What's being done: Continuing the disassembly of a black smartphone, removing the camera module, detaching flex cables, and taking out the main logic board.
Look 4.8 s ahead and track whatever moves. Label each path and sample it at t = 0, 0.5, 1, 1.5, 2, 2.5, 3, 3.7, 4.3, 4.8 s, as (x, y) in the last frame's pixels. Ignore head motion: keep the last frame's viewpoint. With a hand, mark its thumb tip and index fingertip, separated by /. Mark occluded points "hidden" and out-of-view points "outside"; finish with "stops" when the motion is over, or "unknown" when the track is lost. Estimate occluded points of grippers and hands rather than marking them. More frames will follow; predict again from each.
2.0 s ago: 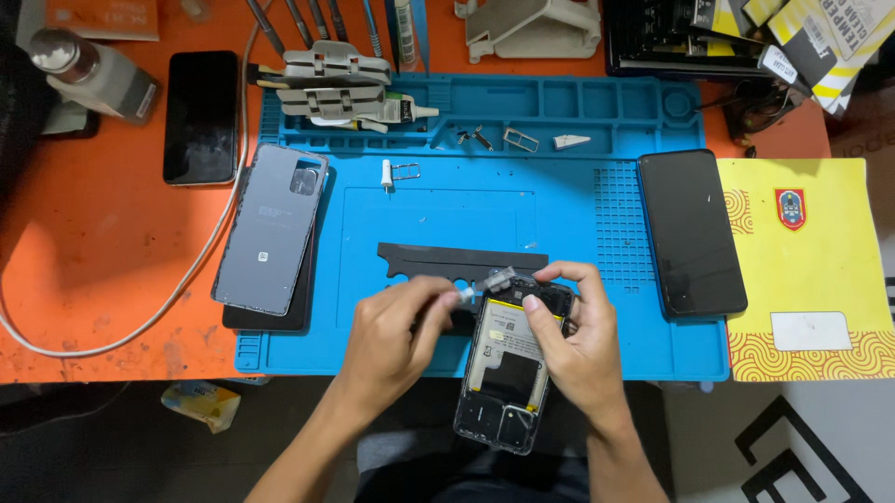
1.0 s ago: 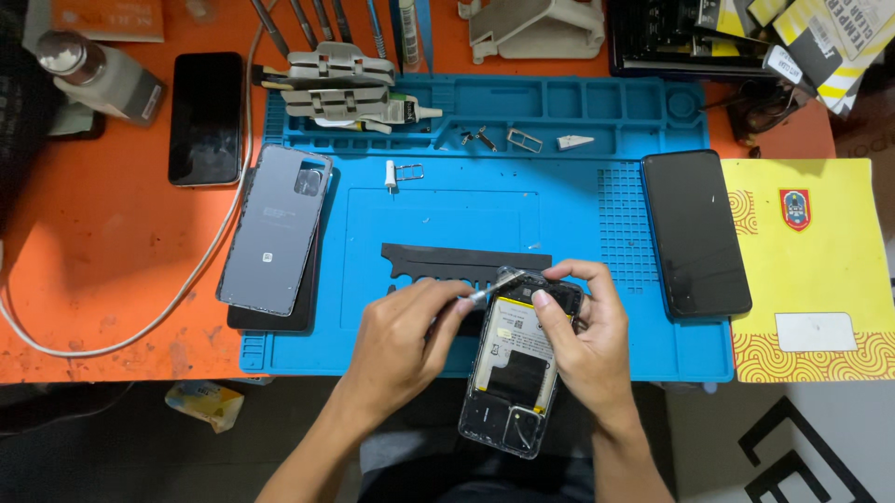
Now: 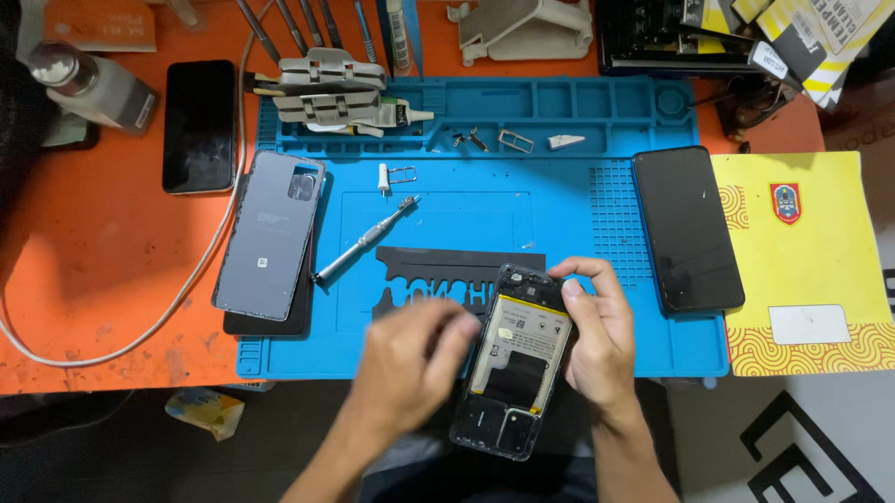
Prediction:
black smartphone with exposed battery: (515, 362) (493, 279) (516, 271) (526, 280) (487, 264) (477, 263) (471, 259) (453, 255) (467, 268) (503, 289)
small black camera lens cover: (516, 430) (506, 353) hidden hidden hidden hidden hidden hidden hidden hidden
left hand: (469, 322)/(467, 321) (473, 286)/(479, 260) (489, 302)/(514, 247) (500, 315)/(514, 253) (499, 305)/(455, 224) (497, 302)/(441, 230) (499, 306)/(424, 230) (486, 302)/(407, 236) (497, 315)/(422, 239) (518, 342)/(463, 248)
right hand: (569, 284)/(557, 276) (536, 316)/(557, 267) (513, 335)/(529, 260) (514, 327)/(506, 292) (524, 346)/(519, 316) (526, 335)/(511, 314) (522, 330)/(507, 323) (519, 320)/(502, 311) (521, 305)/(515, 335) (559, 260)/(579, 196)

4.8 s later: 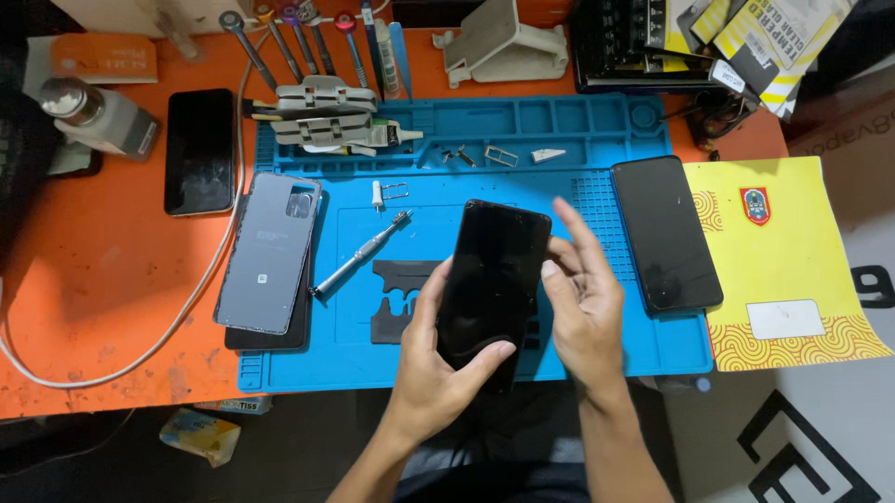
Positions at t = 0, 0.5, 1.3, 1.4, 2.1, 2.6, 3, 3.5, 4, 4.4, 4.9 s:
black smartphone with exposed battery: (492, 293) (487, 317) (470, 328) (466, 333) (442, 360) (432, 371) (429, 369) (441, 358) (485, 284) (471, 281) (471, 285)
left hand: (509, 342)/(454, 256) (500, 372)/(458, 274) (449, 386)/(466, 277) (441, 388)/(471, 281) (414, 393)/(485, 311) (409, 391)/(480, 331) (405, 385)/(479, 329) (418, 377)/(490, 313) (437, 268)/(374, 196) (513, 331)/(423, 226) (512, 354)/(433, 229)
right hand: (544, 264)/(559, 203) (563, 265)/(557, 246) (547, 289)/(523, 250) (542, 290)/(521, 260) (534, 319)/(532, 317) (525, 346)/(528, 340) (525, 349)/(529, 344) (528, 329)/(513, 317) (527, 330)/(538, 296) (523, 333)/(510, 315) (513, 314)/(507, 304)

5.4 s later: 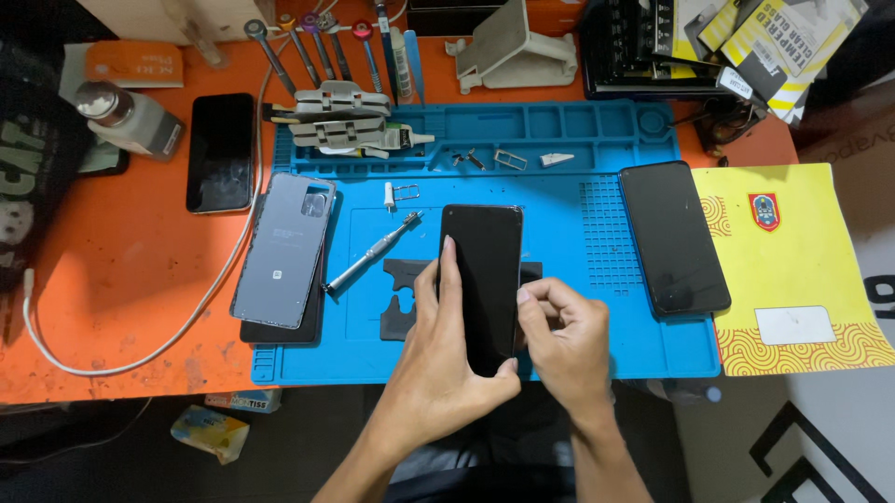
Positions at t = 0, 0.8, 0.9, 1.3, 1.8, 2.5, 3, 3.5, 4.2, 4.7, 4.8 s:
black smartphone with exposed battery: (480, 296) (491, 310) (496, 309) (501, 311) (500, 307) (498, 302) (492, 289) (500, 295) (497, 295) (494, 301) (478, 300)
left hand: (517, 365)/(448, 236) (515, 386)/(458, 245) (515, 388)/(462, 244) (516, 392)/(469, 245) (524, 362)/(459, 238) (484, 363)/(486, 233) (513, 340)/(464, 220) (533, 336)/(464, 222) (526, 335)/(462, 224) (513, 324)/(471, 230) (476, 318)/(502, 246)
right hand: (521, 293)/(515, 319) (534, 266)/(533, 223) (538, 267)/(539, 224) (548, 262)/(545, 230) (563, 260)/(559, 248) (565, 278)/(566, 275) (543, 287)/(556, 228) (537, 286)/(557, 228) (540, 276)/(548, 232) (550, 268)/(543, 230) (540, 286)/(536, 245)

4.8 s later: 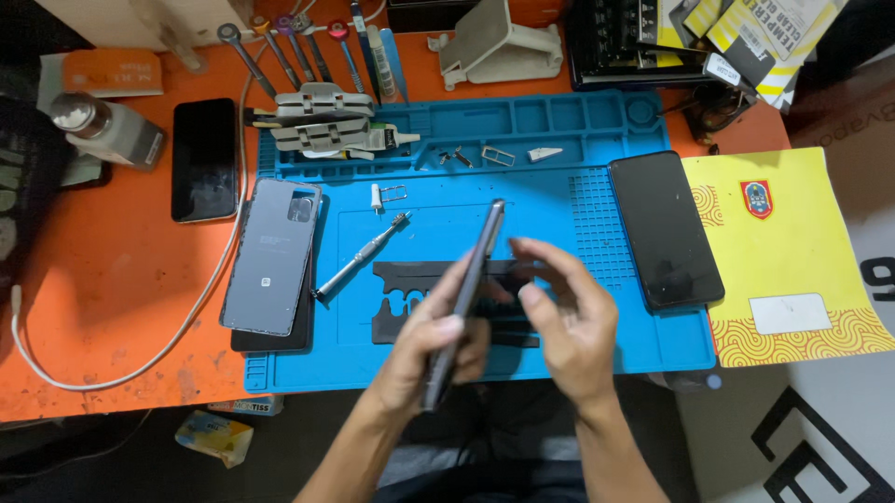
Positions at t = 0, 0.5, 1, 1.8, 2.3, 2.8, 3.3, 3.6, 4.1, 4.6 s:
black smartphone with exposed battery: (464, 303) (497, 352) (490, 342) (496, 354) (495, 355) (495, 355) (495, 354) (488, 354) (481, 350) (512, 326)
small black camera lens cover: hidden (499, 286) (481, 275) (484, 287) (482, 288) (476, 285) (478, 279) (472, 279) (531, 239) (524, 227)
left hand: (461, 322)/(488, 246) (451, 349)/(527, 342) (453, 348)/(503, 317) (485, 367)/(480, 304) (486, 366)/(486, 306) (485, 363)/(486, 306) (484, 358)/(480, 297) (475, 359)/(485, 305) (459, 352)/(472, 299) (492, 337)/(459, 269)
right hand: (526, 287)/(521, 245) (528, 331)/(528, 303) (518, 304)/(521, 268) (485, 310)/(488, 254) (482, 303)/(482, 261) (479, 301)/(477, 271) (484, 294)/(493, 274) (486, 307)/(472, 260) (527, 256)/(526, 212) (531, 289)/(510, 285)

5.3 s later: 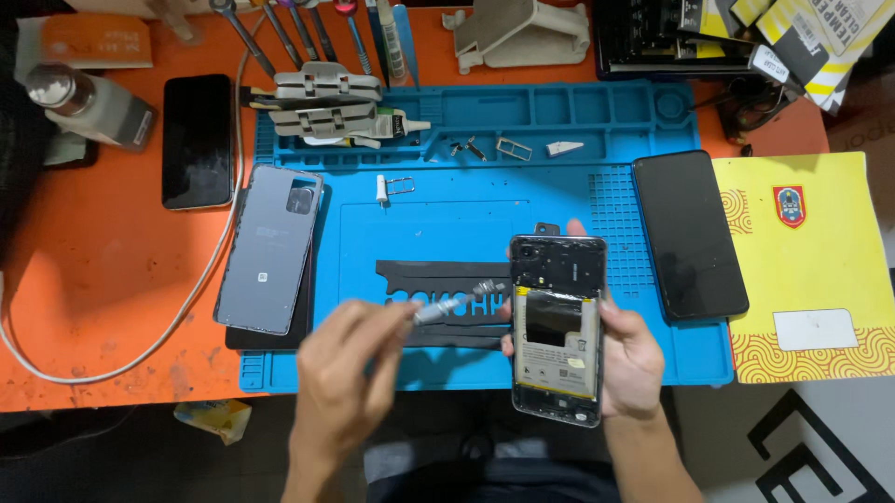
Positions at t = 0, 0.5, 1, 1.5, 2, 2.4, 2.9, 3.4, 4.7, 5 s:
black smartphone with exposed battery: (557, 330) (554, 334) (541, 347) (541, 345) (540, 347) (539, 345) (538, 345) (543, 344) (550, 347) (551, 347)
silver precision screwdriver: (429, 313) (445, 322) (444, 308) (448, 311) (443, 306) (443, 321) (428, 307) (447, 322) (451, 310) (456, 320)
left hand: (405, 327)/(415, 300) (428, 339)/(435, 313) (459, 315)/(420, 330) (451, 325)/(424, 314) (459, 323)/(402, 348) (456, 336)/(422, 323) (437, 310)/(399, 321) (445, 330)/(437, 321) (446, 318)/(443, 308) (449, 326)/(451, 318)
right hand: (600, 299)/(573, 223) (596, 301)/(563, 228) (572, 316)/(547, 240) (567, 311)/(546, 237) (567, 312)/(543, 240) (564, 307)/(541, 240) (544, 313)/(581, 223) (550, 313)/(573, 220) (561, 318)/(581, 222) (560, 318)/(579, 223)

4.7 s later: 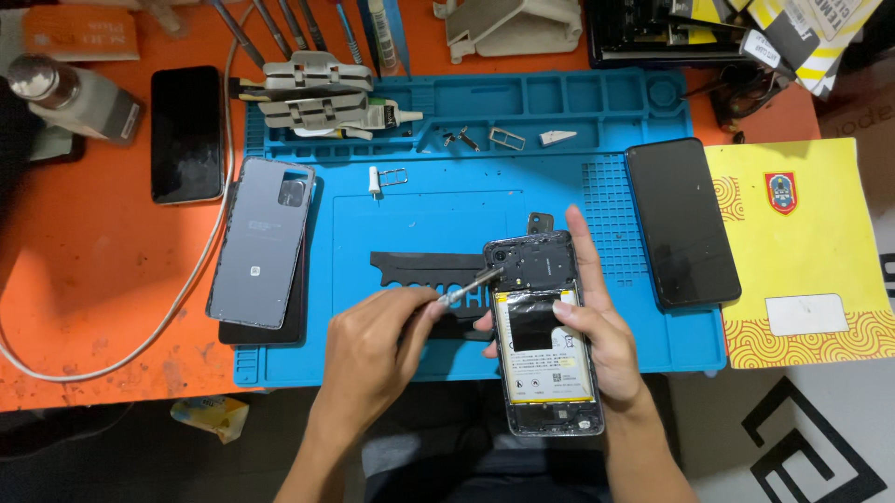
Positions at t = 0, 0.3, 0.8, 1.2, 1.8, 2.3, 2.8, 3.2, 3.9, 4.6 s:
black smartphone with exposed battery: (544, 334) (544, 334) (539, 335) (539, 336) (539, 336) (530, 333) (530, 333) (531, 333) (530, 339) (528, 347)
silver precision screwdriver: (445, 299) (450, 309) (464, 315) (466, 317) (456, 317) (456, 332) (459, 331) (455, 320) (453, 298) (458, 291)
left hand: (440, 307)/(437, 298) (443, 316)/(445, 308) (466, 317)/(454, 315) (468, 317)/(454, 322) (458, 320)/(451, 312) (466, 337)/(461, 326) (464, 339)/(458, 329) (457, 326)/(450, 315) (442, 296)/(452, 304) (475, 290)/(423, 321)
right hand: (554, 305)/(574, 209) (554, 305)/(572, 211) (549, 308)/(578, 214) (550, 309)/(575, 216) (547, 310)/(570, 213) (539, 308)/(541, 307) (540, 307)/(538, 304) (528, 317)/(540, 250) (529, 321)/(550, 223) (524, 331)/(543, 226)

